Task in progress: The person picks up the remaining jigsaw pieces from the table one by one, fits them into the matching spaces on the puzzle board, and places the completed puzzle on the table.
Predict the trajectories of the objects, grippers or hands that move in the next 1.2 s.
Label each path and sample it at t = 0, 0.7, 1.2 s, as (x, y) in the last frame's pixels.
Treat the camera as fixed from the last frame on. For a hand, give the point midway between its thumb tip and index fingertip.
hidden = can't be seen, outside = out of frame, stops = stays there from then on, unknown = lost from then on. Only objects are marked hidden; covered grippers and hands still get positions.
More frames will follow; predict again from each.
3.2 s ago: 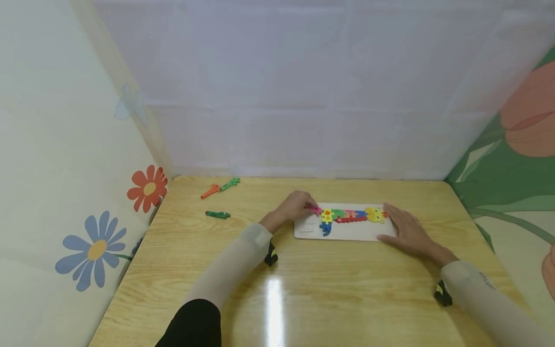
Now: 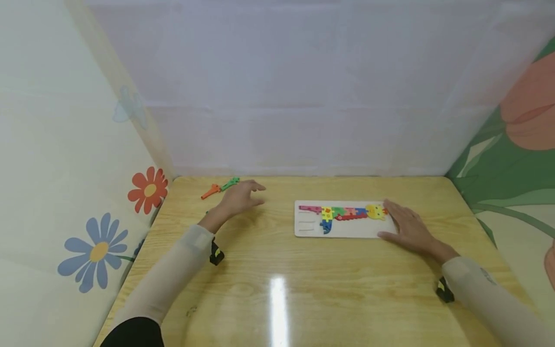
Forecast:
left hand: (256, 196) (230, 185) (226, 181)

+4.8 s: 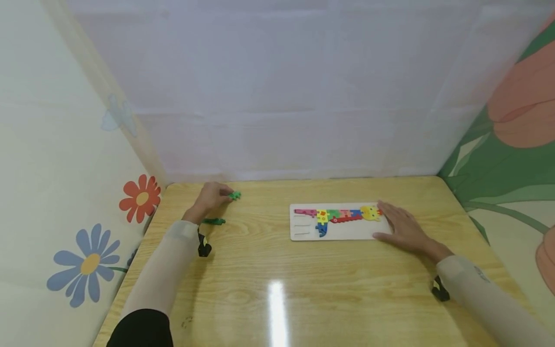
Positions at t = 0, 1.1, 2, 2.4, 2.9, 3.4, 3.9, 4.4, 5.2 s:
light green leg-shaped puzzle piece: (232, 196) (235, 197) (244, 200) (250, 201) (262, 205) (272, 208) (283, 213) (295, 214) (305, 216)
left hand: (224, 196) (227, 199) (237, 202) (242, 203) (254, 207) (264, 210) (275, 214) (287, 216) (297, 217)

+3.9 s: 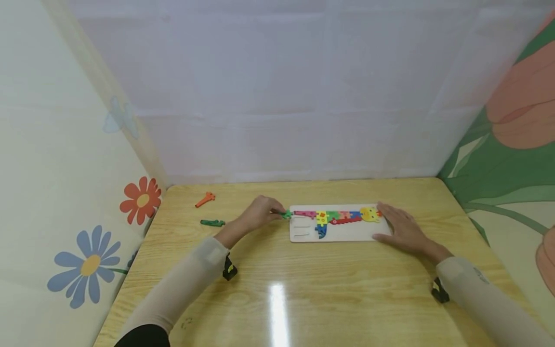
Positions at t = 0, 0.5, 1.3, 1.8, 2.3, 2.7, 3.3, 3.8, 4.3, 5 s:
light green leg-shaped puzzle piece: (283, 214) (294, 216) (305, 217) (310, 219) (310, 219) (310, 219) stops
left hand: (275, 216) (286, 217) (297, 218) (301, 219) (302, 220) (302, 220) (302, 220) (302, 221) stops

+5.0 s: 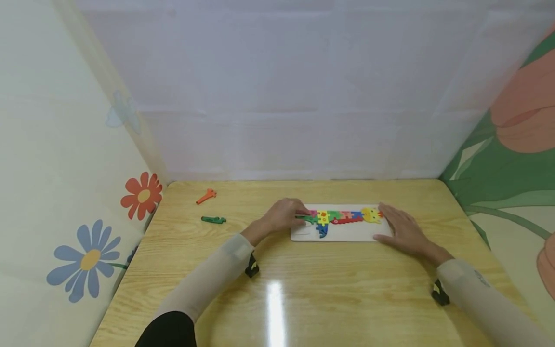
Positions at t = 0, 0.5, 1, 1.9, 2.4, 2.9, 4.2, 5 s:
left hand: (298, 219) (289, 215) (281, 210) (253, 202) (236, 196) (221, 192) (201, 193) (201, 197)

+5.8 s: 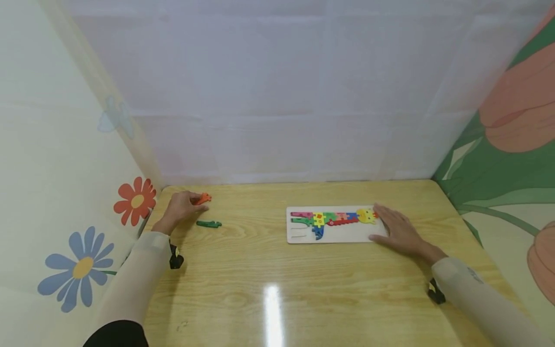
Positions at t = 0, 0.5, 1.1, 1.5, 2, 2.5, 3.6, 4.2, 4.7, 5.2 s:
orange leg-shaped puzzle piece: (202, 200) (203, 201) (204, 202) (204, 202) (205, 203) (205, 202) (216, 204) (227, 205) (237, 206) (244, 207)
left hand: (196, 202) (196, 202) (195, 203) (196, 204) (197, 204) (197, 203) (206, 205) (218, 207) (228, 207) (236, 208)

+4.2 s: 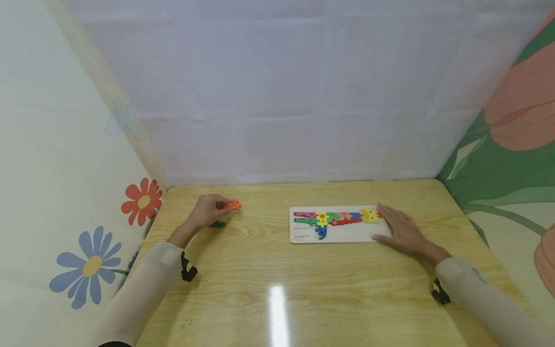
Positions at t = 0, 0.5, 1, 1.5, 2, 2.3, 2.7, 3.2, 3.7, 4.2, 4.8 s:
orange leg-shaped puzzle piece: (231, 205) (240, 206) (248, 207) (256, 208) (266, 210) (271, 211) (280, 213) (287, 217) (293, 221) (299, 222) (304, 224)
left hand: (222, 207) (231, 207) (240, 208) (249, 209) (259, 211) (263, 212) (272, 216) (279, 219) (284, 223) (291, 224) (296, 225)

